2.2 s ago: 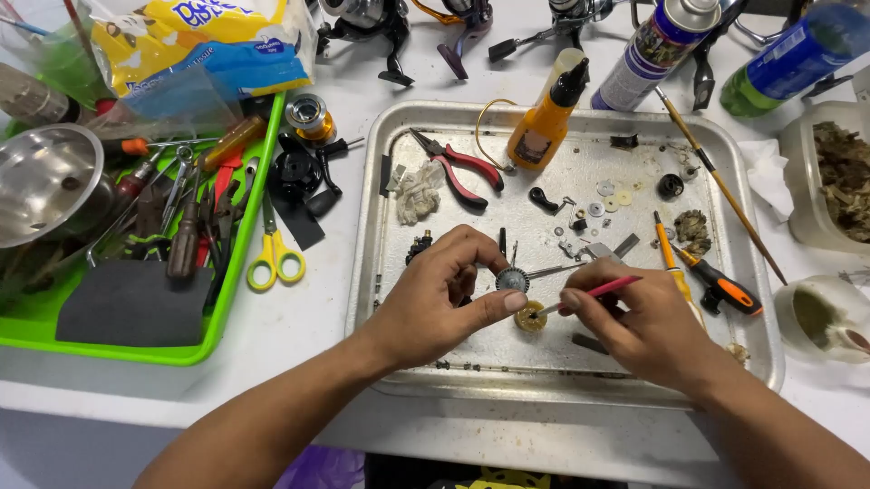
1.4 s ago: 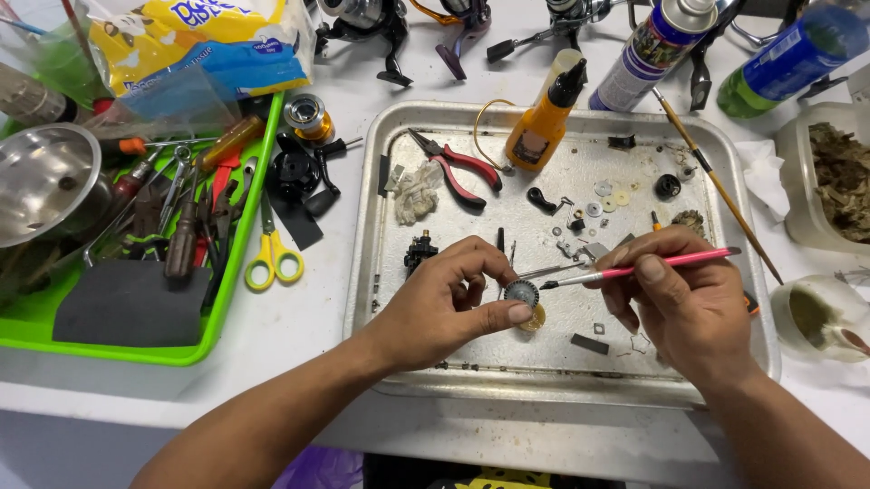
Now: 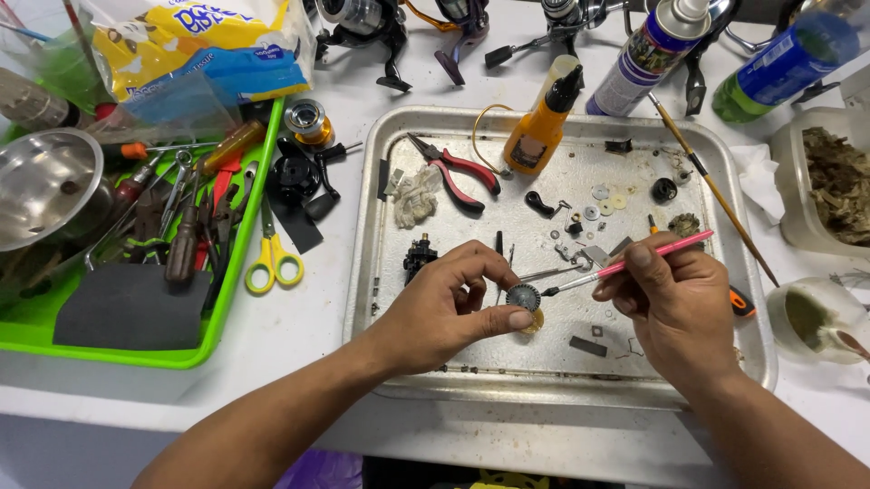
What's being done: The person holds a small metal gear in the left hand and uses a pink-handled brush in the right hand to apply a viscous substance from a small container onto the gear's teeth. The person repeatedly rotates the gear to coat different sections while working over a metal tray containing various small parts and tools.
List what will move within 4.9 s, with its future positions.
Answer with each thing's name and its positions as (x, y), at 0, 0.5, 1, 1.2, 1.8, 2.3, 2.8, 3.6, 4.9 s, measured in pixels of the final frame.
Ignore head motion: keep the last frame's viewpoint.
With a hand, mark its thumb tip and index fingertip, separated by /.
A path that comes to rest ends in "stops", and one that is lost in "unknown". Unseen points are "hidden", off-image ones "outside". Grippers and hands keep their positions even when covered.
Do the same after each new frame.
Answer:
small metal gear: (523, 297) (527, 307) (512, 281) (509, 280) (508, 286) (513, 287) stops
pink-handled brush: (625, 264) (620, 267) (613, 269) (586, 287) (584, 292) (630, 269) (614, 273) (620, 264) (584, 289)
left hand: (527, 318)/(516, 298) (533, 333)/(524, 307) (515, 297)/(509, 279) (513, 299)/(507, 276) (511, 303)/(500, 290) (514, 293)/(507, 289) (517, 299)/(510, 294) (520, 302)/(509, 296) (523, 312)/(510, 292)
right hand: (633, 247)/(623, 270) (628, 242)/(617, 268) (597, 264)/(589, 276) (568, 288)/(567, 295) (565, 293)/(561, 299) (638, 258)/(624, 266) (619, 267)/(613, 273) (627, 251)/(612, 268) (566, 292)/(565, 291)

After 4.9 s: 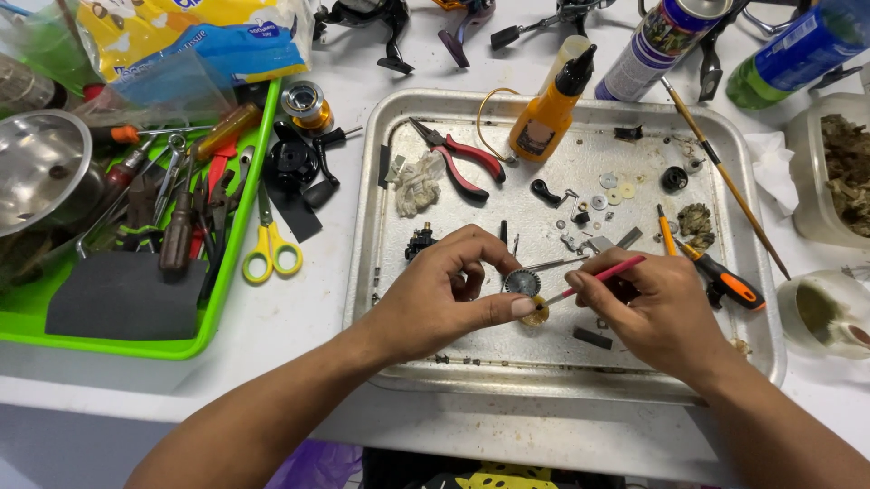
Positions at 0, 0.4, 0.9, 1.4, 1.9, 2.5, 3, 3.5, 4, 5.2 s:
small metal gear: (522, 284) (519, 285) (527, 296) (534, 305) (535, 304) (535, 304) (534, 312) (534, 314) (533, 315) (532, 325)
pink-handled brush: (591, 281) (588, 286) (652, 252) (632, 257) (635, 256) (637, 257) (629, 266) (619, 273) stops
left hand: (530, 305)/(516, 284) (531, 303)/(511, 288) (533, 318)/(519, 299) (536, 327)/(528, 306) (537, 328)/(532, 304) (537, 327)/(530, 305) (540, 336)/(531, 313) (539, 340)/(531, 314) (538, 338)/(527, 315) (540, 356)/(527, 323)
right hand: (573, 284)/(571, 283) (563, 296)/(565, 289) (656, 238)/(631, 259) (639, 240)/(617, 261) (643, 241)/(622, 260) (647, 239)/(630, 260) (641, 251)/(610, 272) (629, 260)/(602, 275) (628, 270)/(614, 275) (617, 253)/(603, 274)

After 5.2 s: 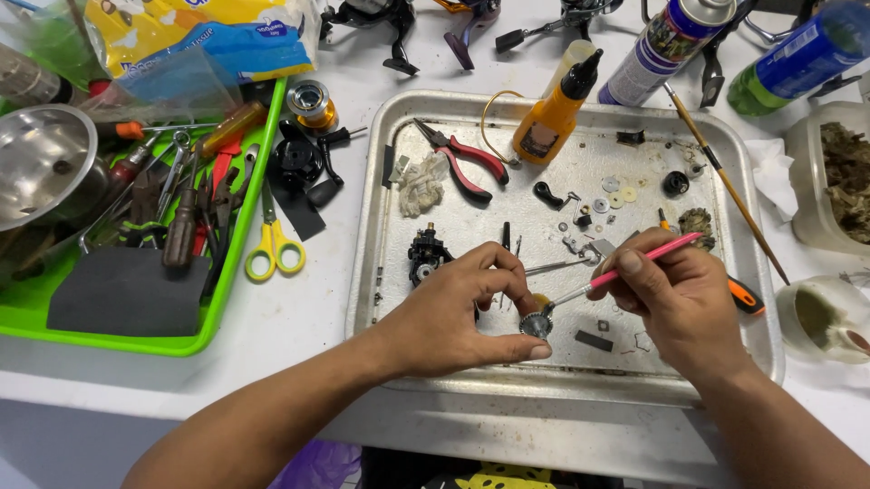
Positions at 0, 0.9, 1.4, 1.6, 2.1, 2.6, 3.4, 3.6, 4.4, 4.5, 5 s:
small metal gear: (536, 325) (540, 337) (538, 336) (538, 336) (540, 340) (542, 341) (541, 341) (542, 341) (539, 333) (540, 325) (527, 275)
pink-handled brush: (621, 272) (603, 287) (627, 278) (611, 292) (618, 283) (610, 288) (613, 291) (612, 290) (633, 287) (655, 274) (639, 302)
left hand: (544, 355)/(531, 323) (542, 368)/(534, 323) (545, 370)/(534, 322) (545, 366)/(532, 318) (547, 367)/(539, 310) (541, 373)/(543, 336) (541, 369)/(544, 334) (541, 369)/(541, 334) (544, 359)/(540, 330) (542, 348)/(543, 322) (521, 281)/(520, 275)
right hand: (620, 255)/(605, 276) (593, 263)/(608, 307) (623, 252)/(622, 292) (605, 260)/(619, 307) (613, 252)/(615, 303) (621, 276)/(604, 283) (625, 286)/(604, 286) (621, 285)/(603, 287) (640, 282)/(627, 284) (661, 270)/(650, 273) (643, 308)/(612, 298)

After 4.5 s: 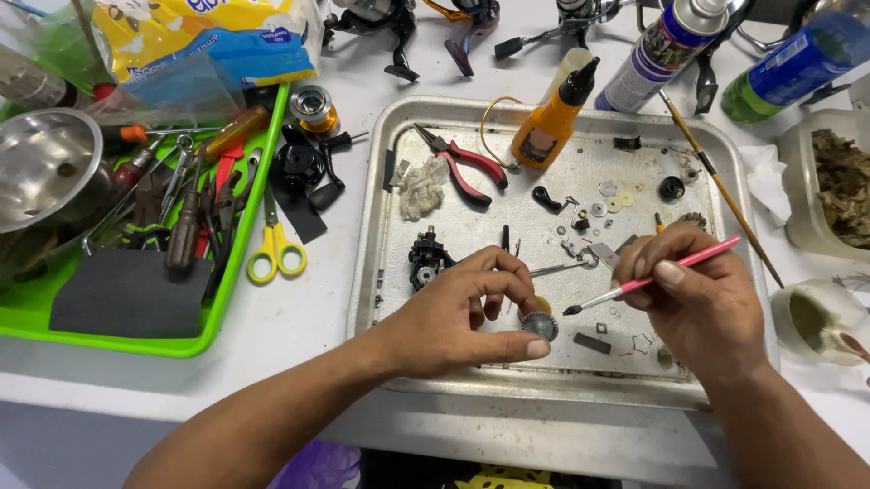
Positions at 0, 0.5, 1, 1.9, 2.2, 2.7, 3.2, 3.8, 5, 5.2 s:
small metal gear: (540, 326) (527, 277) (523, 284) (524, 274) (520, 288) (511, 265) (512, 269) (516, 273) (533, 292) (534, 294)
pink-handled brush: (652, 276) (637, 304) (646, 299) (640, 306) (641, 308) (595, 289) (596, 291) (611, 291) (647, 268) (640, 268)
left hand: (542, 349)/(543, 323) (522, 283)/(521, 277) (523, 299)/(523, 284) (515, 285)/(522, 276) (513, 298)/(526, 284) (514, 278)/(502, 269) (516, 279)/(508, 270) (516, 282)/(511, 275) (532, 301)/(522, 298) (531, 305)/(524, 300)
right hand: (658, 272)/(648, 275) (641, 309)/(610, 300) (643, 305)/(619, 293) (639, 312)/(617, 297) (638, 314)/(609, 296) (581, 287)/(576, 294) (582, 294)/(567, 291) (601, 297)/(584, 286) (650, 272)/(634, 264) (645, 274)/(633, 264)

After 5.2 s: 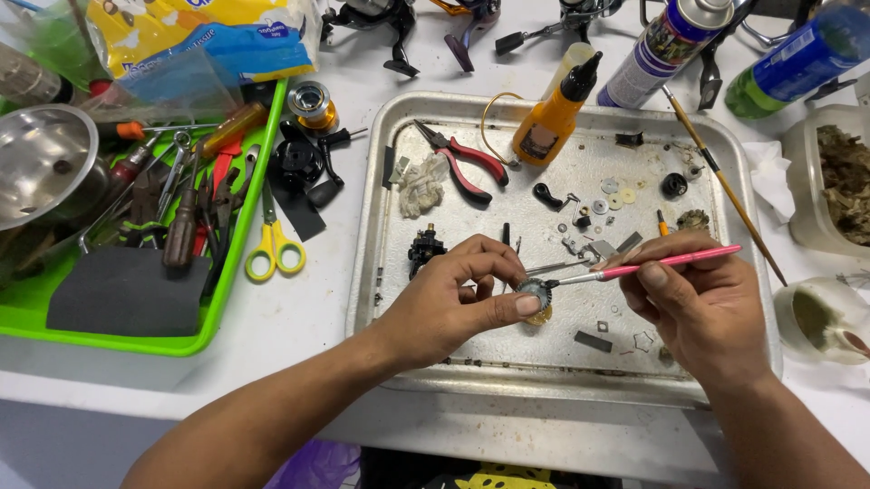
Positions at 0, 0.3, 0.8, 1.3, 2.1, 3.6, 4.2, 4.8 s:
small metal gear: (534, 293) (536, 296) (538, 302) (536, 299) (520, 267) (529, 283) stops
pink-handled brush: (642, 266) (643, 266) (633, 260) (631, 263) (588, 292) (638, 265) (635, 265) (631, 266)
left hand: (532, 304)/(524, 298) (534, 310)/(525, 298) (541, 322)/(531, 306) (537, 312)/(531, 303) (519, 278)/(517, 270) (523, 287)/(526, 286) stops
right hand: (647, 272)/(634, 263) (651, 269)/(640, 268) (646, 248)/(637, 260) (643, 255)/(628, 267) (575, 298)/(568, 294) (648, 265)/(635, 263) (648, 264)/(631, 266) (642, 257)/(625, 277)

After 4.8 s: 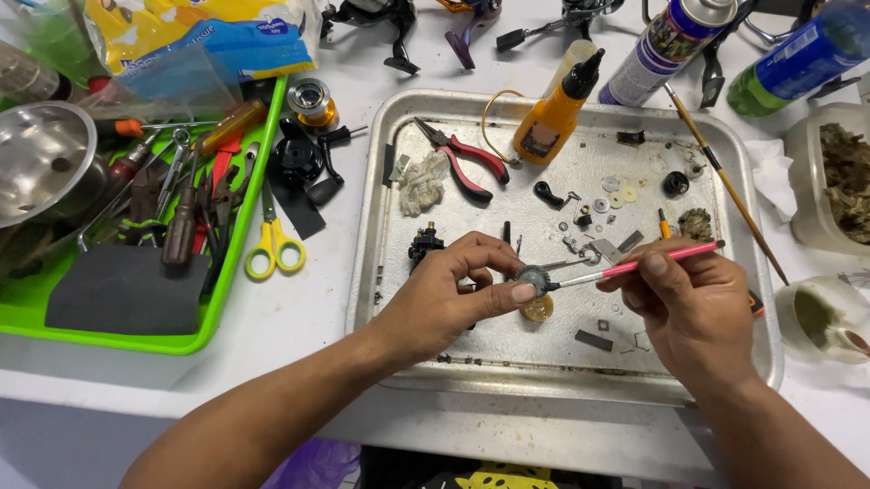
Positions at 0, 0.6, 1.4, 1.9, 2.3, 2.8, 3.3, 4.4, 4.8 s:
small metal gear: (531, 281) (527, 270) (520, 283) (527, 290) (533, 290) (531, 299) (523, 260) (502, 266) (512, 271)
pink-handled brush: (633, 265) (647, 276) (628, 307) (639, 303) (643, 300) (640, 312) (625, 305) (595, 285) (594, 288)
left hand: (528, 292)/(527, 282) (519, 275)/(517, 274) (510, 294)/(526, 280) (519, 300)/(536, 286) (521, 296)/(533, 300) (535, 316)/(540, 308) (514, 260)/(527, 262) (515, 272)/(507, 272) (523, 282)/(507, 276)
right hand: (645, 256)/(628, 275) (660, 276)/(648, 271) (622, 313)/(609, 297) (636, 310)/(627, 292) (639, 309)/(632, 291) (628, 317)/(614, 306) (617, 314)/(607, 289) (583, 285)/(577, 294) (582, 292)/(575, 294)

